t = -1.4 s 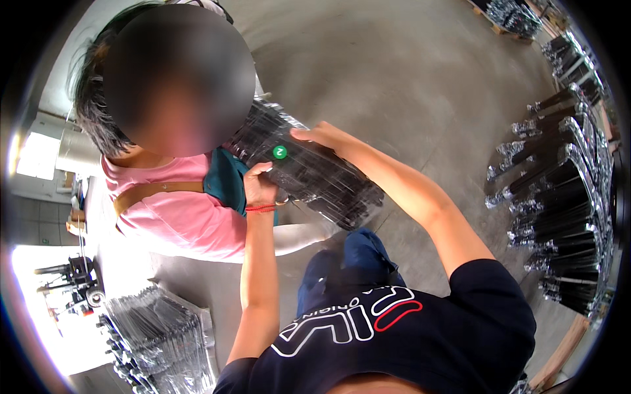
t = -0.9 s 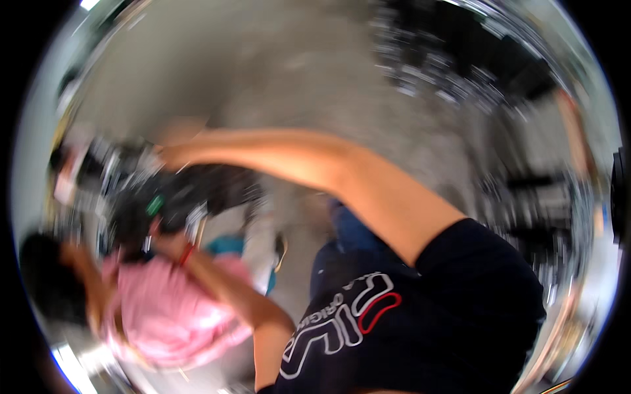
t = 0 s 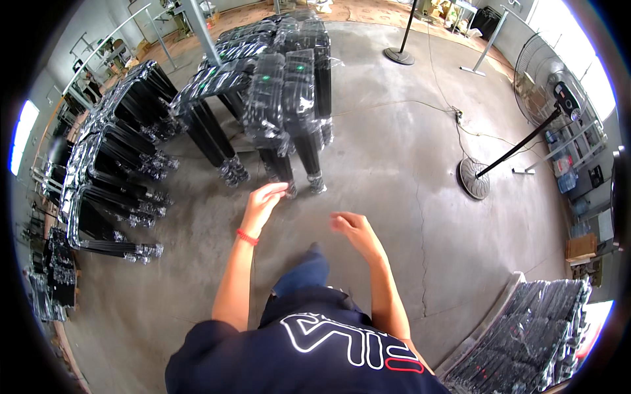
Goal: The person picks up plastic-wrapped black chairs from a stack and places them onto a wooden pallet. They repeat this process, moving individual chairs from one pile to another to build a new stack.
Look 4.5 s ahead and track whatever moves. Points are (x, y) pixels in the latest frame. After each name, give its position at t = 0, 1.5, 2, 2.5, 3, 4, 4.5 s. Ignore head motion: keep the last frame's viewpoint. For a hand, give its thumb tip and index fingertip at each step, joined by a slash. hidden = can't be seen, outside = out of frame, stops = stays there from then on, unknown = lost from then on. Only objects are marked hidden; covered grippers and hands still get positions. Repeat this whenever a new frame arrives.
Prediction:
plastic-wrapped black chair frame bundle: hidden (292, 15) (290, 24) (306, 9) outside (452, 57) (418, 201)
left hand: (278, 196)/(283, 186) (310, 17)/(301, 27) (298, 21)/(300, 27) (315, 6)/(320, 14) outside/(374, 0) (478, 57)/(490, 64) (474, 214)/(487, 235)
right hand: (337, 218)/(332, 216) (304, 9)/(301, 9) (270, 20)/(271, 26) (290, 5)/(291, 12) outside/(341, 1) (434, 39)/(445, 61) (396, 165)/(384, 207)

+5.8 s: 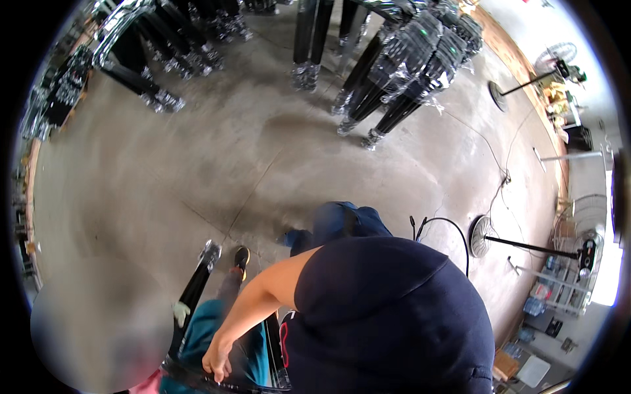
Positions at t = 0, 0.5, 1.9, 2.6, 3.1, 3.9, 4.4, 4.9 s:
plastic-wrapped black chair frame bundle: (469, 37) (469, 37) (468, 40) (491, 60) (496, 86) (489, 194) (337, 319) (224, 347)
left hand: (195, 346)/(198, 341) (416, 146)/(417, 146) (471, 52)/(465, 50) (498, 84)/(488, 75) (503, 106)/(495, 100) (501, 232)/(486, 237) (350, 359)/(331, 361) (245, 380)/(233, 375)
right hand: (217, 379)/(219, 377) (401, 130)/(388, 127) (473, 31)/(468, 31) (496, 45)/(489, 43) (499, 71)/(494, 69) (494, 158)/(483, 149) (337, 293)/(335, 264) (204, 339)/(215, 312)

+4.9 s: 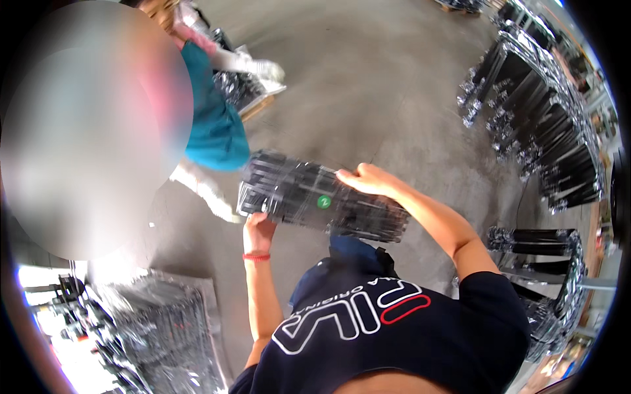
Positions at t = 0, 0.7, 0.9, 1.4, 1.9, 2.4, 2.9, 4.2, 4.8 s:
plastic-wrapped black chair frame bundle: (320, 197) (296, 153) (273, 147) hidden hidden hidden hidden hidden hidden
plastic-wrapped black chair frame bundle: (575, 323) (575, 323) (575, 323) (575, 323) (575, 323) (575, 323) (575, 323) (575, 308) (575, 311)
left hand: (264, 216)/(264, 198) (238, 156)/(250, 148) (228, 161)/(235, 158) (418, 301)/(424, 296) (473, 391)/(471, 390) outside (543, 375)/(542, 372) (559, 333)/(563, 324) (561, 335)/(563, 329)
right hand: (340, 176)/(365, 191) (305, 124)/(320, 138) (273, 122)/(283, 127) (429, 313)/(424, 311) outside outside (534, 385)/(532, 383) (579, 302)/(576, 302) (589, 288)/(587, 287)

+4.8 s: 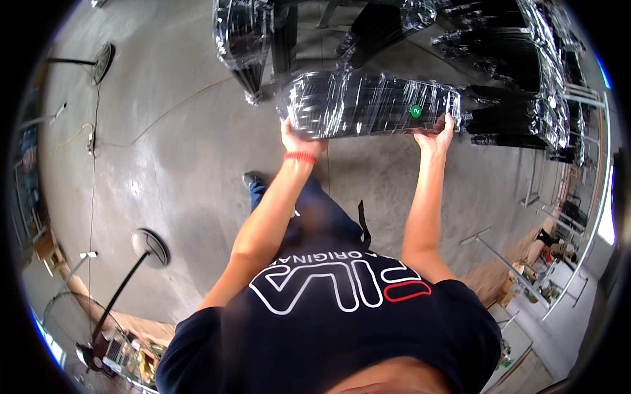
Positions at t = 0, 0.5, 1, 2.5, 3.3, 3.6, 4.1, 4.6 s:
plastic-wrapped black chair frame bundle: (370, 105) (280, 131) (108, 161) hidden hidden hidden hidden hidden
plastic-wrapped black chair frame bundle: (242, 30) (242, 30) (242, 30) (242, 30) (242, 30) (242, 30) (242, 30) outside
left hand: (288, 116)/(304, 105) (185, 176)/(192, 156) (87, 208)/(84, 200) unknown
right hand: (448, 113)/(443, 108) (391, 111)/(380, 108) (146, 100)/(152, 106) unknown

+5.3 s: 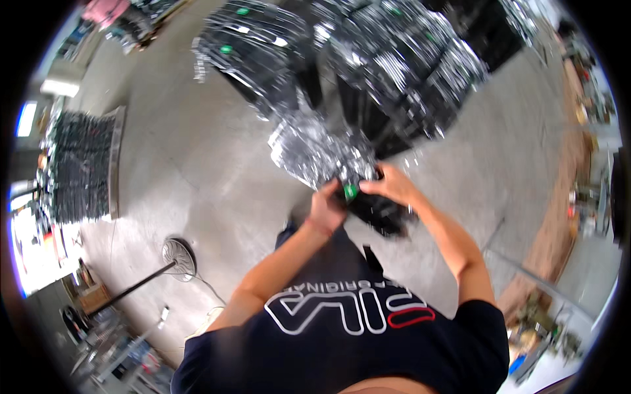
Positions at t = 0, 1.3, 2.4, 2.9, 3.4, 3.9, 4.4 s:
plastic-wrapped black chair frame bundle: (340, 175) (120, 109) (115, 29) (116, 16) (119, 13) (123, 10) (124, 5)
left hand: (334, 179)/(345, 175) (108, 121)/(116, 115) (108, 33)/(112, 30) (110, 18)/(114, 16) (114, 14)/(117, 12) (120, 12)/(121, 11) (119, 7)/(118, 6)
right hand: (365, 187)/(369, 171) (113, 108)/(128, 104) (111, 26)/(122, 21) (114, 12)/(123, 8) (118, 9)/(126, 6) (123, 5)/(129, 3) (128, 1)/outside

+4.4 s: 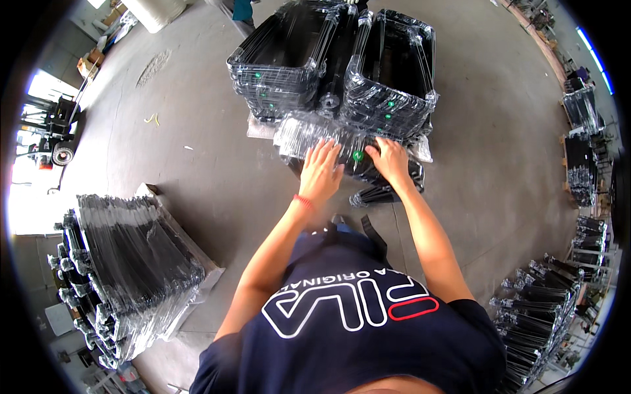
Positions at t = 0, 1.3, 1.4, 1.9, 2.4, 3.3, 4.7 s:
plastic-wrapped black chair frame bundle: (348, 151) (346, 175) (346, 175) (345, 176) (342, 176) (346, 164) (347, 176)
left hand: (338, 167)/(338, 148) (338, 164)/(341, 148) (338, 165)/(341, 149) (338, 166)/(340, 150) (340, 166)/(342, 150) (350, 158)/(348, 145) (337, 164)/(340, 149)
right hand: (368, 148)/(379, 139) (362, 169)/(373, 160) (362, 170)/(373, 161) (362, 170)/(373, 160) (365, 169)/(374, 160) (374, 162)/(379, 155) (362, 169)/(373, 164)

